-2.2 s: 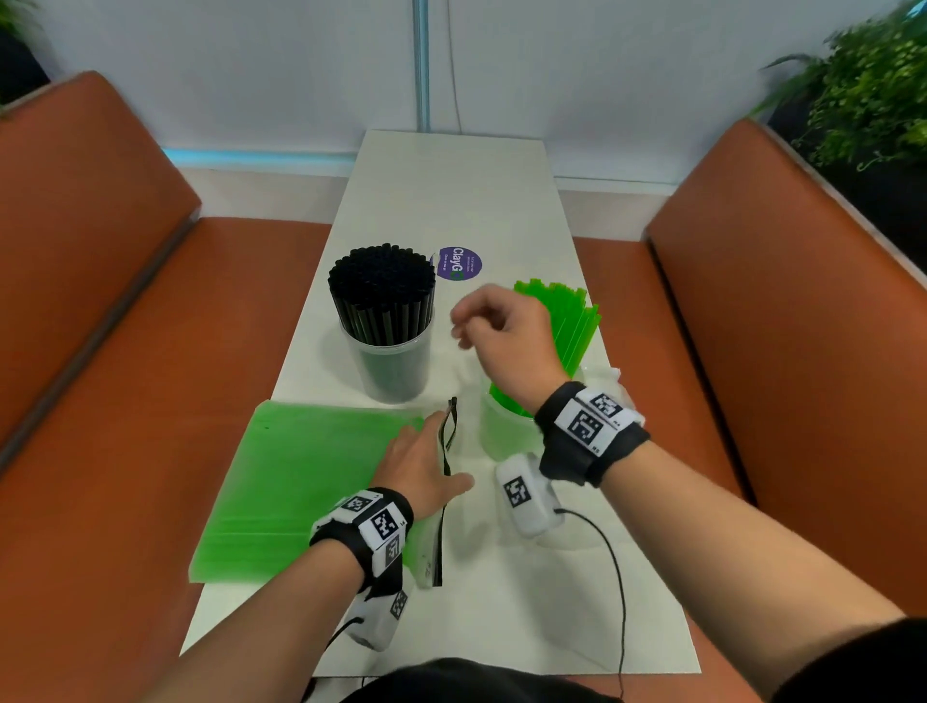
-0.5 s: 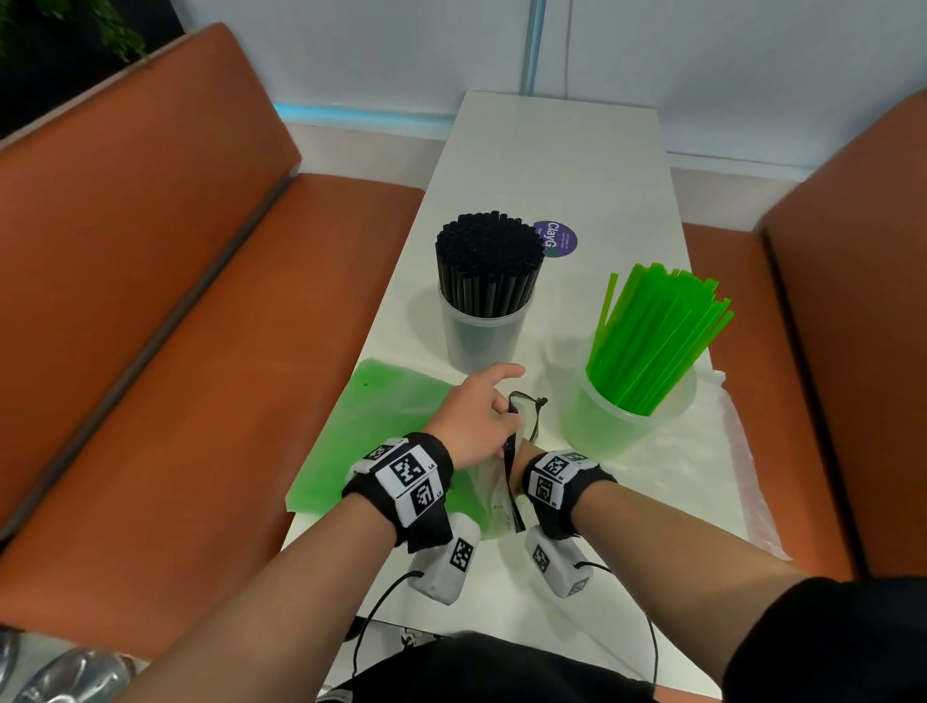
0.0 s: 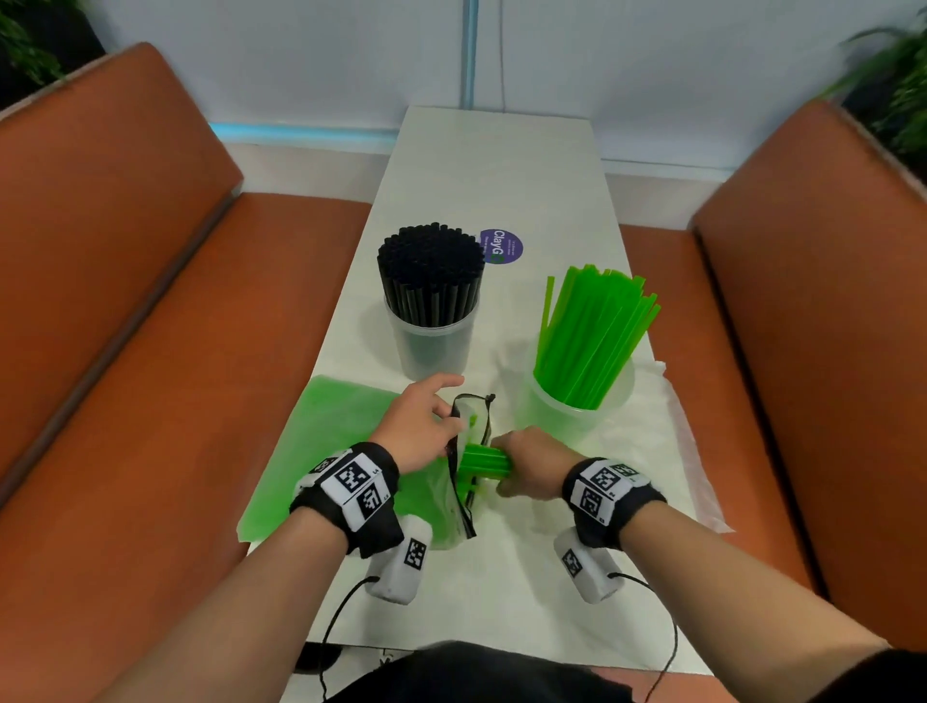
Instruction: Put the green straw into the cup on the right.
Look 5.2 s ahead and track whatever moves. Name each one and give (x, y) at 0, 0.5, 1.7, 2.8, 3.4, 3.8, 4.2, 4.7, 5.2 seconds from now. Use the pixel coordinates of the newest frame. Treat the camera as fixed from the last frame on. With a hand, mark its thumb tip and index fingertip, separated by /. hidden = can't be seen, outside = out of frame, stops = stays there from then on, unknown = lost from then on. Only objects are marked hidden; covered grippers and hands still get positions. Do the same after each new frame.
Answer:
translucent zip pouch of green straws: (345, 446) (364, 453) stops
bundle of green straws: (482, 461) (572, 453) (599, 374) (597, 357) (641, 324) (699, 299) (642, 336) hidden hidden
left hand: (462, 418)/(465, 377) (448, 413)/(453, 391) (533, 311)/(521, 279) (450, 317)/(502, 335) (494, 335)/(535, 349) (536, 423)/(559, 376) (531, 428)/(559, 383) stops
right hand: (499, 490)/(499, 471) (653, 511)/(652, 499) (555, 393)/(563, 386) (666, 275)/(673, 289) (658, 262)/(670, 267) (692, 241)/(701, 248) (618, 307)/(626, 308) (589, 276)/(626, 222) (534, 305)/(538, 285)

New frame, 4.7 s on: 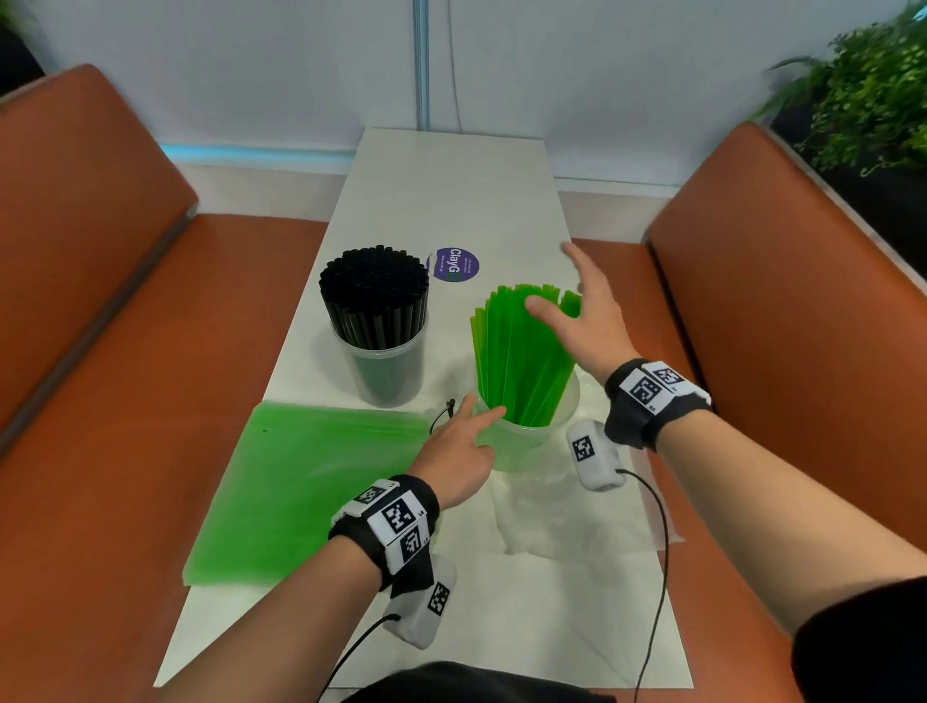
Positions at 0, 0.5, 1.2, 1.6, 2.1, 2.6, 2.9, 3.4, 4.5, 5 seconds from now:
translucent zip pouch of green straws: (311, 487) (311, 487) (311, 487) (306, 490) (287, 485) (285, 483) (284, 484) (284, 488) (310, 483) (309, 489)
bundle of green straws: hidden hidden hidden hidden hidden hidden hidden hidden (512, 471) (501, 426)
left hand: (480, 450)/(507, 403) (484, 455)/(504, 402) (442, 448)/(424, 396) (406, 451)/(402, 404) (407, 431)/(403, 384) (414, 441)/(412, 396) (411, 443)/(411, 399) (412, 442)/(410, 401) (400, 429)/(405, 402) (434, 343)/(455, 347)
right hand: (529, 297)/(564, 243) (480, 326)/(484, 306) (504, 315)/(501, 291) (437, 435)/(421, 440) (397, 481)/(388, 488) (405, 485)/(403, 490) (415, 498)/(409, 496) (415, 487)/(401, 487) (609, 501)/(599, 498) (565, 478)/(565, 469)

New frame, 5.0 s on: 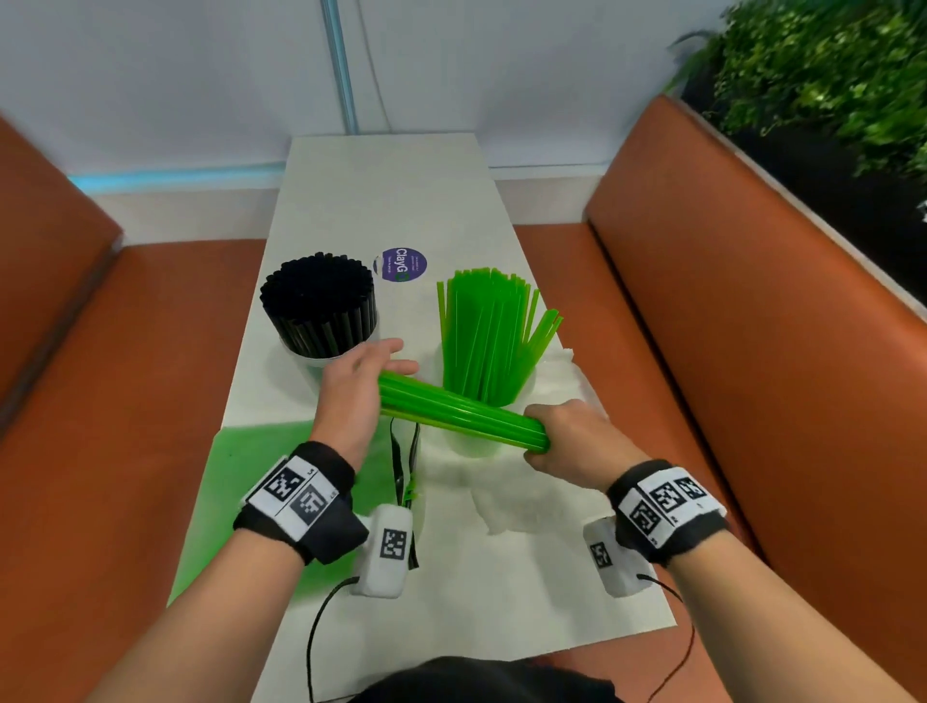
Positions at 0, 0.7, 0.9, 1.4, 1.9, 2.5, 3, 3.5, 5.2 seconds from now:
translucent zip pouch of green straws: (282, 504) (282, 504) (282, 504) (282, 504) (282, 504) (282, 504) (282, 504) (282, 504) (252, 500)
bundle of green straws: (461, 412) (493, 324) (496, 285) (508, 335) (501, 325) (566, 299) (525, 341) hidden hidden
left hand: (382, 340)/(404, 342) (449, 378)/(439, 326) (486, 412)/(474, 375) (459, 406)/(454, 386) (332, 309)/(395, 316) (468, 389)/(464, 368) (484, 426)/(476, 393) (481, 439)/(474, 394) (382, 429)/(378, 387)
right hand: (530, 452)/(529, 443) (444, 339)/(455, 339) (434, 305)/(455, 301) (533, 245)/(544, 257) (548, 242)/(555, 252) (578, 233)/(586, 233) (509, 314)/(516, 308) (417, 327)/(424, 253) (384, 458)/(368, 462)

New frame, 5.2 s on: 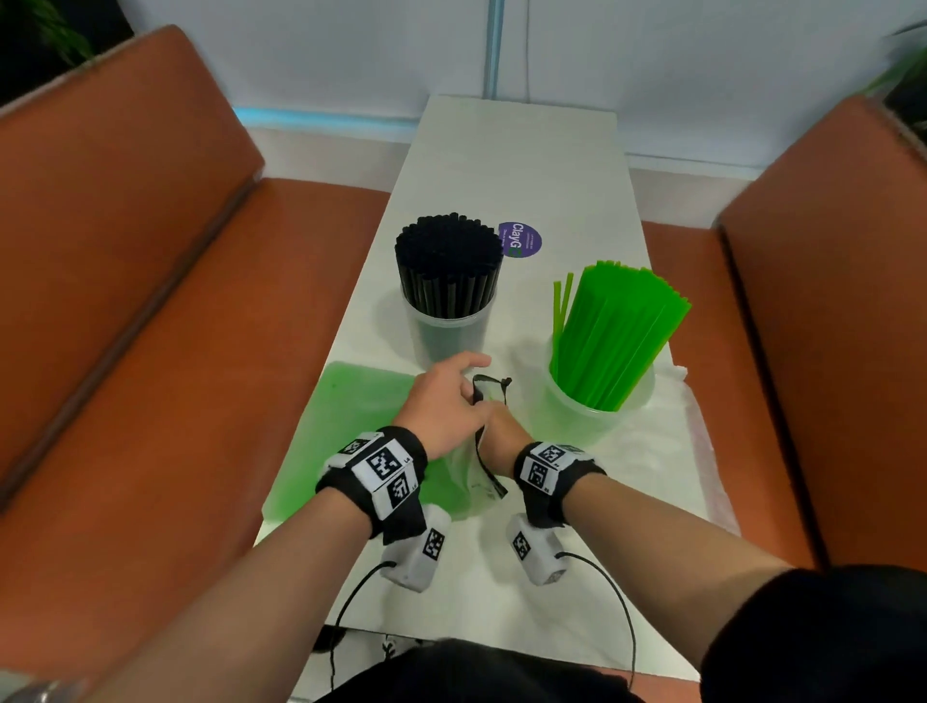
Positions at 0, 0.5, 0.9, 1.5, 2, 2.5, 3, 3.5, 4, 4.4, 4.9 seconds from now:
translucent zip pouch of green straws: (365, 435) (359, 433) (359, 433) (380, 429) (386, 439) stops
bundle of green straws: hidden hidden hidden hidden (541, 465) (573, 415) (557, 398) (642, 320) (646, 347) (628, 333) (647, 315)
left hand: (488, 400)/(491, 357) (479, 410)/(488, 370) (478, 409)/(489, 369) (490, 408)/(503, 369) (473, 412)/(483, 380) (492, 326)/(514, 333) (556, 328)/(579, 342) (619, 436)/(617, 388) (570, 367)/(564, 357) (468, 309)/(509, 317) (567, 400)/(557, 348)

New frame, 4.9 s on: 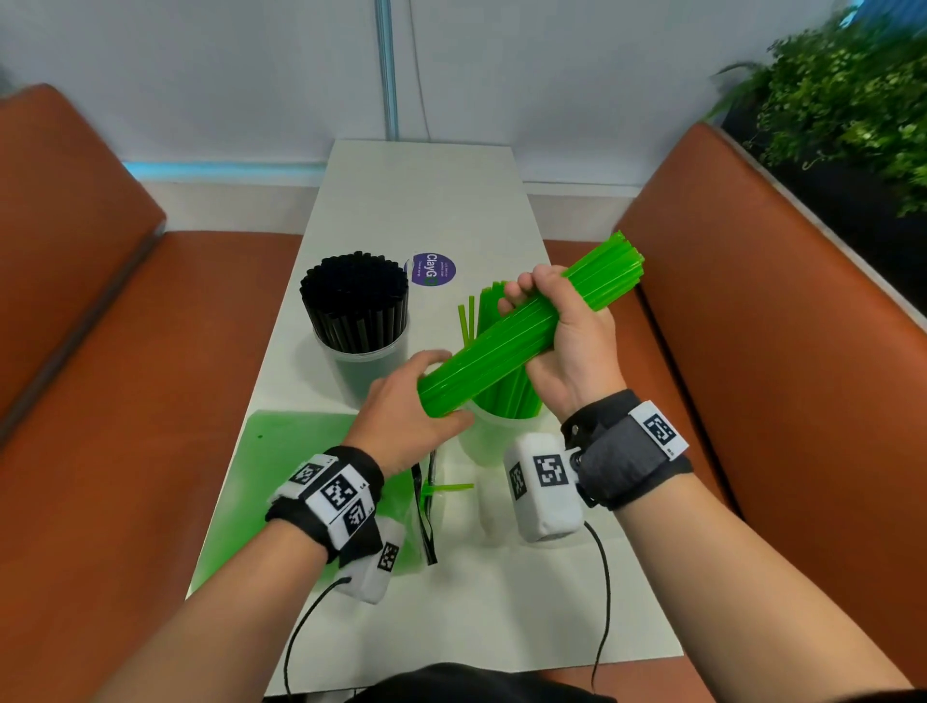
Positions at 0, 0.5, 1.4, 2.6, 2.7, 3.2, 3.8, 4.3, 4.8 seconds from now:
translucent zip pouch of green straws: (307, 490) (307, 490) (307, 490) (307, 490) (307, 490) (304, 485) (285, 480) (274, 480) (275, 484)
bundle of green straws: (529, 328) (551, 322) (542, 355) hidden hidden hidden hidden hidden hidden
left hand: (475, 415)/(460, 368) (467, 416)/(451, 362) (458, 453)/(487, 399) (452, 448)/(480, 391) (441, 438)/(457, 379) (397, 451)/(402, 406) (396, 440)/(396, 396) stops
right hand: (527, 276)/(536, 278) (584, 246)/(592, 249) (516, 342)/(545, 313) (472, 298)/(482, 264) (464, 311)/(458, 296) (452, 484)/(443, 479) (402, 475)/(395, 491) (393, 488)/(392, 470) (395, 495)/(393, 486)

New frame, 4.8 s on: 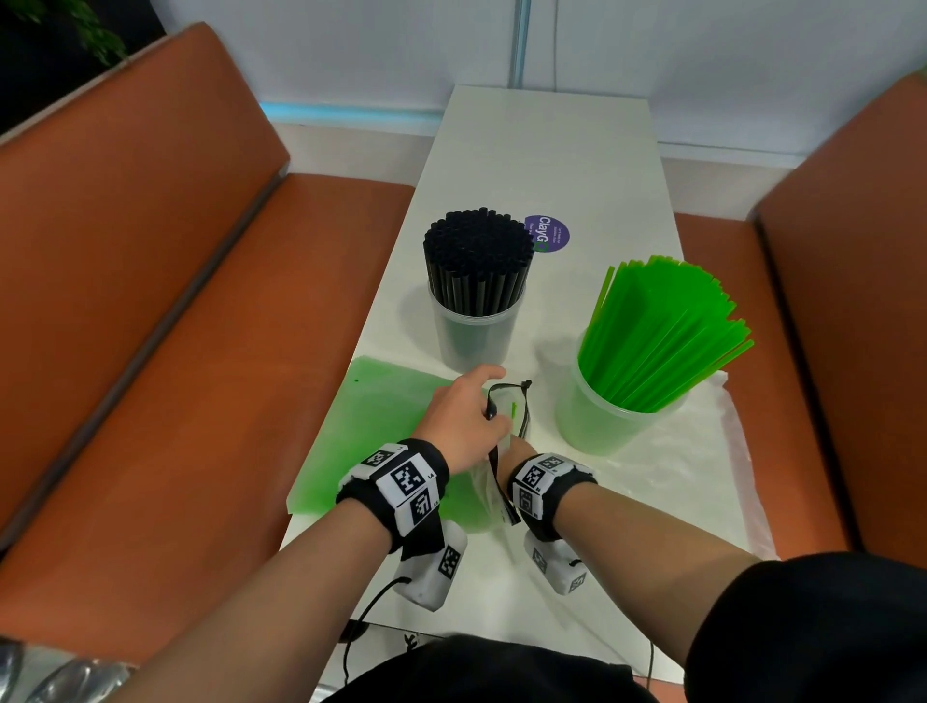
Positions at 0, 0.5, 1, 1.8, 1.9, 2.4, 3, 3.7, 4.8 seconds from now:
bundle of green straws: hidden hidden (566, 464) (570, 401) (570, 397) (682, 333) (678, 340) (681, 318) (679, 351)
left hand: (501, 413)/(505, 367) (499, 416)/(503, 372) (468, 415)/(476, 392) (526, 293)/(552, 321) (521, 293)/(552, 323) (646, 399)/(630, 328) (613, 424)/(590, 387) (512, 302)/(558, 315) (574, 423)/(598, 372)
right hand: (486, 463)/(484, 453) (513, 450)/(514, 458) (669, 494)/(653, 486) (620, 462)/(613, 443) (617, 458)/(613, 440) (626, 328)/(635, 318) (731, 252)/(734, 253) (744, 243)/(753, 248) (644, 345)/(671, 317)

